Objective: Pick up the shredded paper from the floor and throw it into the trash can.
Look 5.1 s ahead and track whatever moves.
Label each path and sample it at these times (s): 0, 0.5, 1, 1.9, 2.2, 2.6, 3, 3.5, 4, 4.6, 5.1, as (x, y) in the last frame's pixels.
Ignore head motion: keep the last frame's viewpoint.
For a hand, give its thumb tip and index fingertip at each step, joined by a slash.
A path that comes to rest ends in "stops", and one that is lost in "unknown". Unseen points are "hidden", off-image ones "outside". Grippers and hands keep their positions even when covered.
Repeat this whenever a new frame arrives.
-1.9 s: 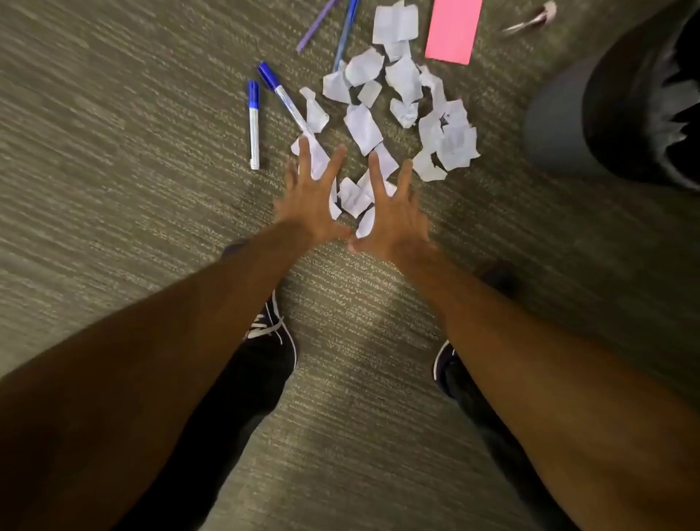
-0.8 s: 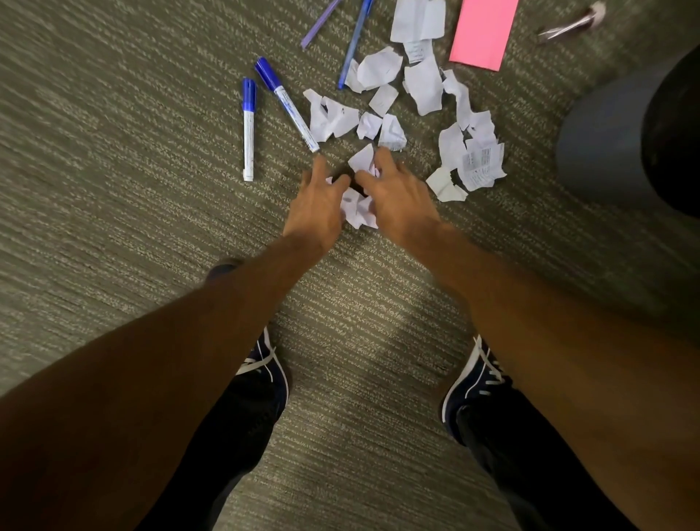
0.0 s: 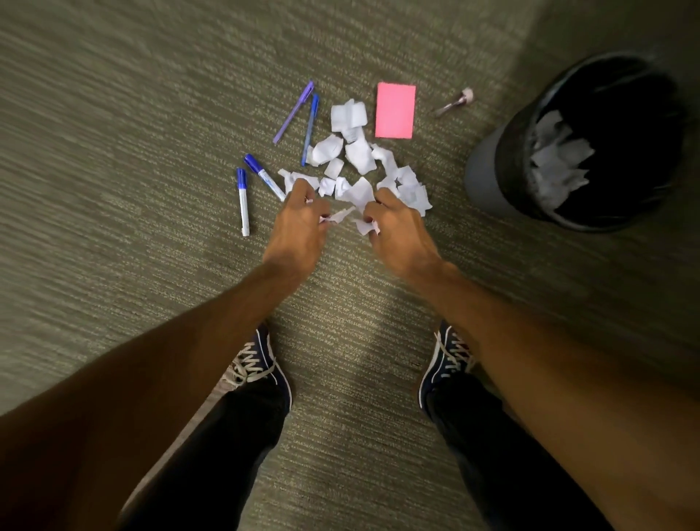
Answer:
handful of white paper scraps: (335, 216) (538, 142) (629, 130) hidden hidden hidden hidden hidden hidden hidden hidden
handful of white paper scraps: (362, 204) (580, 131) (647, 132) hidden hidden hidden hidden hidden hidden hidden hidden
handful of white paper scraps: (314, 181) (314, 181) (314, 181) (314, 181) (314, 181) (314, 181) (314, 181) (314, 181) (337, 172) (363, 176) (529, 119)
handful of white paper scraps: (408, 192) (408, 192) (408, 192) (408, 192) (408, 192) (408, 192) (408, 192) (408, 192) (385, 187) (410, 183) (605, 136)
left hand: (324, 220)/(326, 207) (514, 157)/(508, 150) (601, 146)/(596, 135) (657, 146)/(649, 63) (476, 177)/(448, 74) (351, 251)/(318, 159) (358, 236)/(357, 162) (348, 211)/(352, 156) (331, 192)/(341, 176) (351, 183)/(362, 164) (510, 149)/(528, 121)
right hand: (376, 229)/(369, 217) (555, 176)/(565, 167) (626, 175)/(624, 159) (626, 168)/(679, 87) (576, 182)/(601, 112) (408, 245)/(439, 162) (380, 247)/(401, 171) (374, 219)/(374, 154) (392, 188)/(384, 186) (414, 184)/(406, 177) (598, 154)/(589, 142)

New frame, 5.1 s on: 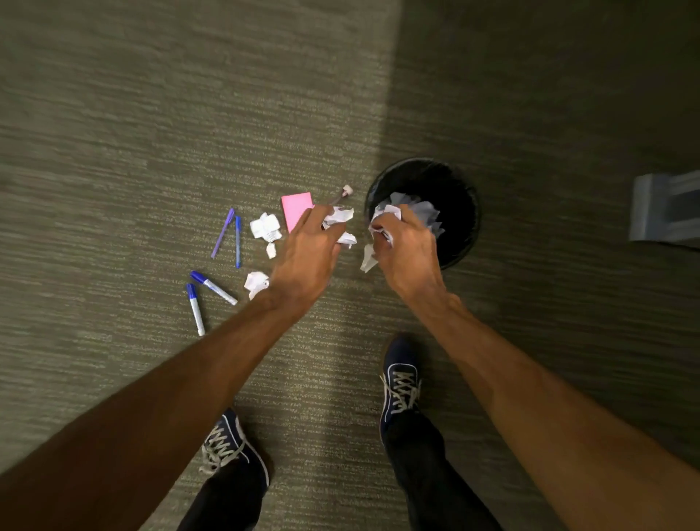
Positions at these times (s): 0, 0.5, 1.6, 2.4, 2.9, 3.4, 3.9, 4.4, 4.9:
handful of white paper scraps: (340, 222) (416, 201) hidden hidden hidden hidden hidden hidden hidden
handful of white paper scraps: (382, 224) (447, 203) hidden hidden hidden hidden hidden hidden hidden
small bunch of white paper scraps: (257, 284) (257, 284) (257, 284) (257, 284) (257, 284) (257, 284) (265, 285) (265, 264) (387, 213)
small bunch of white paper scraps: hidden (296, 268) (296, 268) (296, 268) (296, 268) (296, 268) (290, 291) (296, 273) (410, 214)
left hand: (328, 245)/(336, 226) (400, 229)/(411, 215) (254, 268)/(246, 226) (257, 370)/(250, 334) (250, 340)/(249, 325) (271, 296)/(274, 267) (256, 305)/(267, 280) (253, 286)/(264, 263) (362, 236)/(387, 207)
right hand: (383, 235)/(377, 228) (440, 216)/(434, 213) (366, 248)/(353, 224) (301, 313)/(292, 288) (303, 304)/(296, 275) (294, 288)/(279, 258) (303, 286)/(291, 277) (308, 269)/(296, 262) (428, 220)/(417, 208)

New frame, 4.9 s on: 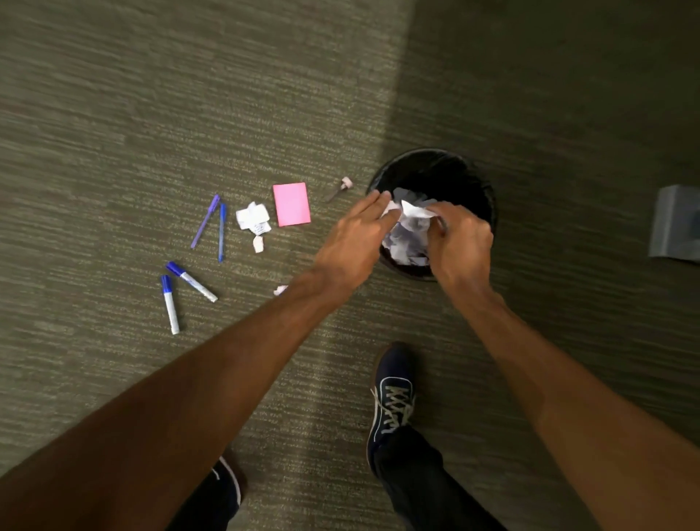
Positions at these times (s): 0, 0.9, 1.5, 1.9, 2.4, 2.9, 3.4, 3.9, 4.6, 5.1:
small white paper scrap: (281, 290) (281, 290) (281, 290) (279, 291) (297, 282) (323, 269) (364, 249) hidden hidden hidden
crumpled white receipt scraps: (254, 220) (254, 220) (254, 220) (254, 220) (257, 239) (257, 236) (406, 221) (428, 218) hidden hidden
left hand: (360, 233)/(392, 201) (338, 221)/(336, 203) (290, 314)/(287, 277) (277, 306)/(284, 279) (261, 310)/(277, 290) (240, 306)/(257, 280) (335, 260)/(357, 235) (400, 233)/(400, 230) (300, 246)/(277, 200) (221, 265)/(194, 228)
right hand: (441, 220)/(428, 205) (415, 210)/(401, 183) (273, 254)/(254, 228) (255, 248)/(224, 220) (265, 241)/(254, 238) (265, 234)/(257, 237) (407, 226)/(398, 208) (426, 225)/(425, 207) (356, 214)/(351, 202) (264, 231)/(273, 223)

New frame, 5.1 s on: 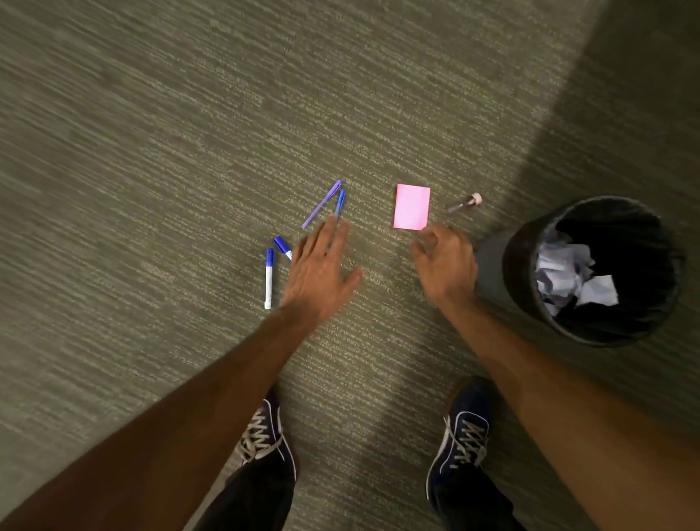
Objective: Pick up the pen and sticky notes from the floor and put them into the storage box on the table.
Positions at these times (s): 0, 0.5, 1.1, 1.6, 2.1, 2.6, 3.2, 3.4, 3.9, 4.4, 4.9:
pink sticky note pad: (411, 207) (411, 207) (408, 210) (408, 215) (480, 221) hidden hidden hidden hidden hidden hidden
pair of purple and blue pens: (331, 203) (331, 203) (339, 208) (329, 217) (357, 206) hidden hidden hidden hidden hidden hidden
left hand: (361, 266)/(342, 220) (349, 229)/(321, 192) (328, 225)/(320, 209) (328, 227)/(330, 220) (361, 218)/(368, 214) unknown
right hand: (415, 242)/(423, 234) (403, 215)/(440, 202) (402, 221)/(417, 215) (408, 229)/(417, 213) (487, 248)/(492, 222) unknown

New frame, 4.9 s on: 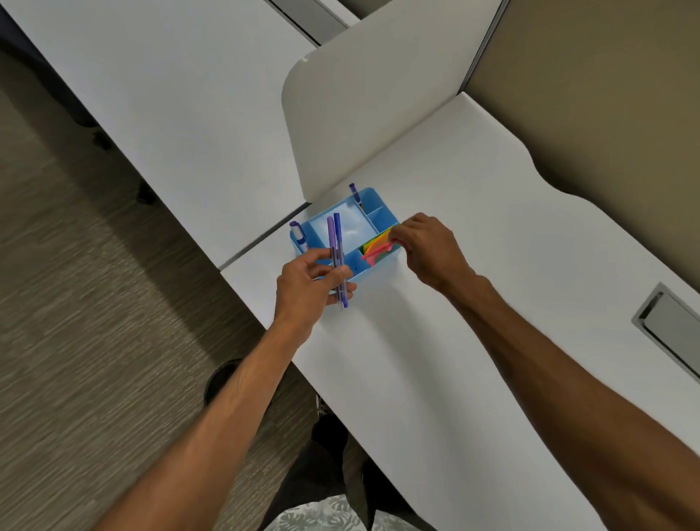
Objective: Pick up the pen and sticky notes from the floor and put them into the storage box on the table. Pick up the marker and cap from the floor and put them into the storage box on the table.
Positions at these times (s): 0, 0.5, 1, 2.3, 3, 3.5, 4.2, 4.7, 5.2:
pair of purple and blue pens: (338, 259) (335, 263) (329, 264) (393, 187) (379, 195) (376, 196) (376, 196) (376, 196) hidden
left hand: (348, 268)/(338, 255) (346, 272)/(337, 260) (339, 273)/(330, 261) (347, 247)/(319, 214) (339, 260)/(312, 221) (331, 264)/(302, 225) (289, 324)/(246, 276) outside outside
right hand: (403, 251)/(395, 242) (397, 247)/(394, 230) (382, 257)/(378, 235) (411, 175)/(414, 172) (379, 192)/(379, 187) (373, 185)/(386, 175) (357, 263)/(363, 232) (247, 485)/(235, 439) outside

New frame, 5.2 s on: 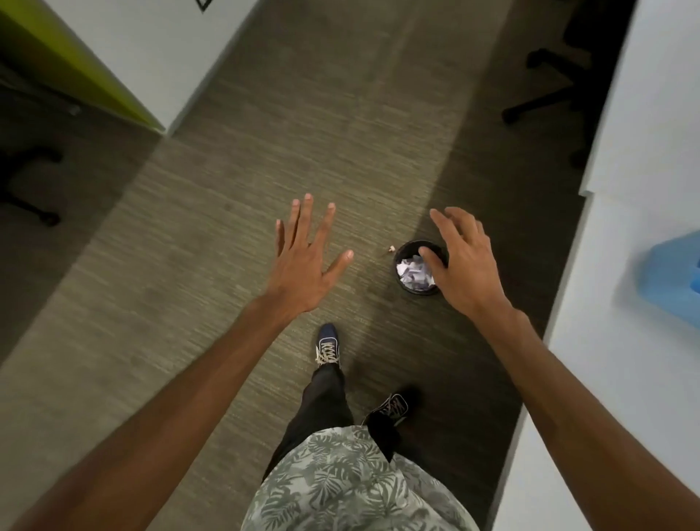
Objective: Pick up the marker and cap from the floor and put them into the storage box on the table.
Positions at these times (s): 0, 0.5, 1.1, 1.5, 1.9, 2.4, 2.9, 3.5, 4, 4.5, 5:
pair of blue-capped markers: hidden (302, 279) (302, 279) (302, 279) (304, 275) (308, 272) (333, 265) (332, 260) (326, 234) (349, 205) (511, 214)
clear tube with pale pink cap: (389, 250) (389, 250) (389, 250) (389, 250) (389, 250) (389, 250) (389, 250) (375, 244) (350, 218) (390, 198) (571, 236)
left hand: (348, 252)/(329, 204) (281, 238)/(265, 208) (303, 271)/(290, 254) (317, 278)/(296, 269) (313, 284)/(299, 271) (309, 286)/(299, 269) (336, 266)/(334, 256) (334, 261)/(335, 254) (330, 236)/(333, 230) (356, 210)/(363, 200) (511, 221)/(526, 206)
right hand: (425, 251)/(437, 216) (337, 228)/(342, 206) (339, 260)/(339, 250) (344, 275)/(343, 267) (347, 273)/(345, 268) (353, 268)/(352, 258) (370, 253)/(389, 239) (368, 250)/(373, 238) (347, 215)/(349, 209) (388, 188)/(392, 180) (590, 236)/(616, 227)

